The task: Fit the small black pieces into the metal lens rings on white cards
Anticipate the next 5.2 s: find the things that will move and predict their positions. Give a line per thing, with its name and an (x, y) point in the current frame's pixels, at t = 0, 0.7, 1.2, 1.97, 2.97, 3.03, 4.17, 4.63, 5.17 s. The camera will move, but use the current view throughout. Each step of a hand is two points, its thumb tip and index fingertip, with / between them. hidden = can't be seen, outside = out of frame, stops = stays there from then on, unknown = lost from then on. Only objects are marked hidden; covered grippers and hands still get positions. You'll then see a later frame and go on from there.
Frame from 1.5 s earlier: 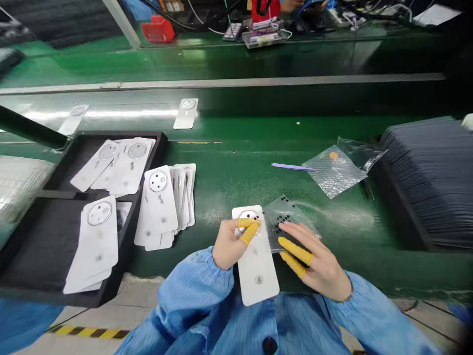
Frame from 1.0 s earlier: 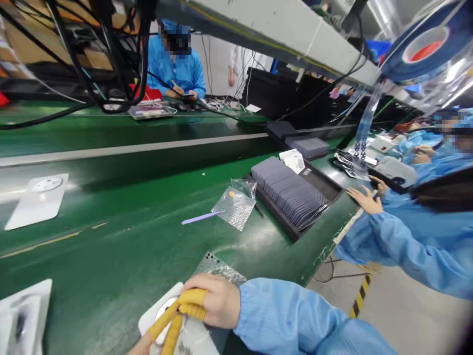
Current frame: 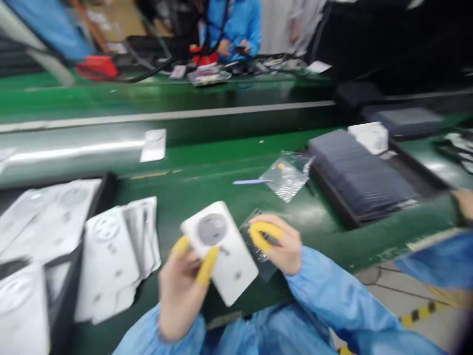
white card with lens ring: (234, 245) (245, 258) (244, 253) (245, 262) (107, 267) (101, 260) hidden hidden (88, 273)
right hand: (250, 235)/(247, 233) (251, 271)/(238, 259) (245, 274)/(237, 252) (252, 253)/(252, 227) (248, 261)/(239, 241) (252, 257)/(242, 241) unknown

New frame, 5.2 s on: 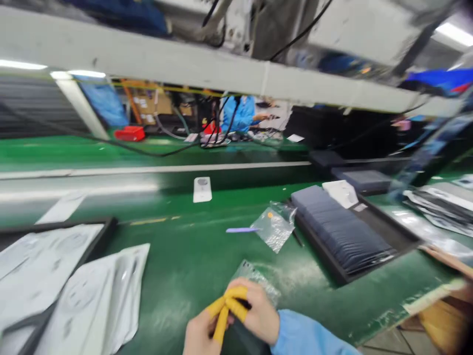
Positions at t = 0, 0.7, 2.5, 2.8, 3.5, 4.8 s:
white card with lens ring: (202, 189) (202, 189) hidden hidden (248, 298) (238, 304)
left hand: (233, 310)/(233, 300) (226, 313)/(237, 313) unknown
right hand: (226, 298)/(224, 303) (231, 301)/(225, 301) (217, 310)/(218, 293) (227, 295)/(229, 282) (256, 298)/(253, 287) (251, 299)/(258, 262)

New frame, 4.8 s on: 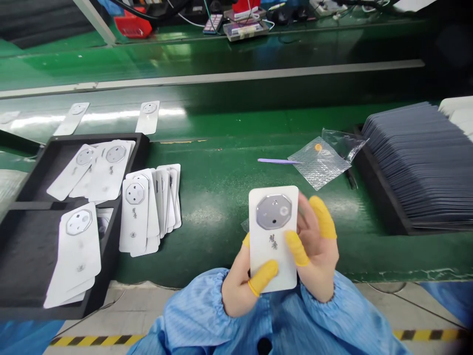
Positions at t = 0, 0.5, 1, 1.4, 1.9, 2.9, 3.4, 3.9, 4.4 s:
white card with lens ring: (273, 239) (237, 240) (241, 257) (241, 257) (236, 226) (265, 244) (225, 225) (151, 207) (144, 207)
clear plastic sheet with black pieces: (276, 223) (276, 223) (278, 225) (299, 218) stops
left hand: (273, 260)/(269, 226) (239, 222)/(238, 228) (251, 231)/(252, 226) (265, 241)/(272, 234) (240, 222)/(227, 194) (266, 251)/(268, 252) (216, 220)/(207, 197) (143, 206)/(136, 194) (136, 208)/(127, 197)
right hand: (287, 234)/(305, 203) (265, 240)/(271, 211) (285, 237)/(276, 229) (272, 241)/(264, 235) (276, 220)/(270, 216) (274, 251)/(259, 236) (261, 244)/(262, 209) (155, 169)/(161, 158) (144, 168)/(147, 171)

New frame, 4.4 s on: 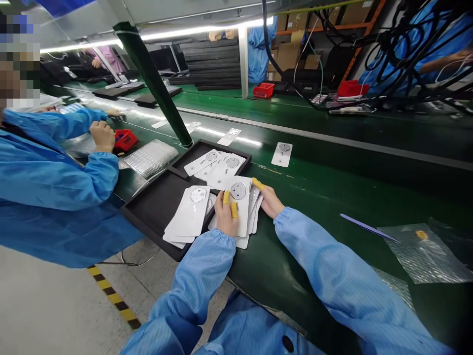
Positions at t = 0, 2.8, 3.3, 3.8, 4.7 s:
white card with lens ring: (282, 154) (282, 154) (308, 154) (312, 180) (324, 263)
fanned stack of white cards: (240, 212) outside outside stops
clear plastic sheet with black pieces: (392, 293) (392, 293) (392, 293) (381, 288) (388, 282)
left hand: (233, 203)/(229, 192) outside (367, 167)/(356, 158) unknown
right hand: (251, 180)/(248, 181) outside unknown

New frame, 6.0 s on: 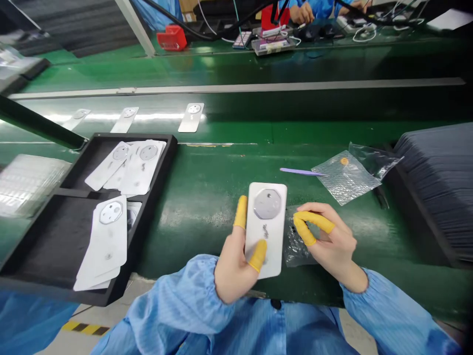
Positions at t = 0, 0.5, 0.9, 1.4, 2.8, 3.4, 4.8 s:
white card with lens ring: (265, 230) (285, 242) (281, 236) (255, 230) hidden (288, 243) (281, 255)
clear plastic sheet with black pieces: (302, 237) (302, 237) (302, 237) (298, 229) (316, 221) stops
left hand: (269, 246)/(255, 209) (290, 266)/(278, 225) (280, 251)/(254, 208) (267, 229)/(262, 220) unknown
right hand: (296, 222)/(294, 219) (300, 251)/(295, 233) (293, 253)/(295, 219) (307, 228)/(292, 222) (283, 226)/(277, 227) (298, 227)/(298, 222) (286, 241)/(297, 207)

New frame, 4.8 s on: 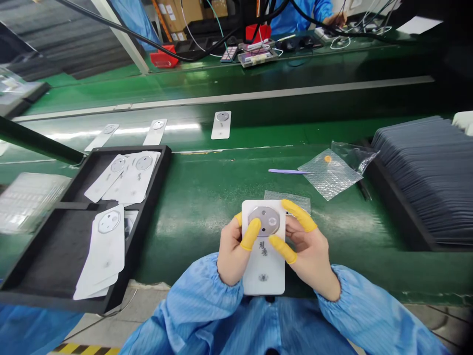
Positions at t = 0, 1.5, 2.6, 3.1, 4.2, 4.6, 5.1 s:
white card with lens ring: (263, 247) (193, 195) stops
white card with lens ring: (221, 124) (221, 124) hidden (288, 222) (216, 211) (262, 234) (262, 234)
clear plastic sheet with black pieces: (290, 212) (290, 212) (290, 212) (290, 212) (282, 219) (293, 204) (293, 204)
left hand: (261, 222)/(264, 218) (269, 245)/(277, 242) unknown
right hand: (270, 235)/(278, 203) (277, 240)/(267, 236) (282, 229)/(278, 222) (293, 230)/(294, 217) (273, 252)/(264, 239) (284, 240)/(277, 233) (300, 235)/(292, 228)

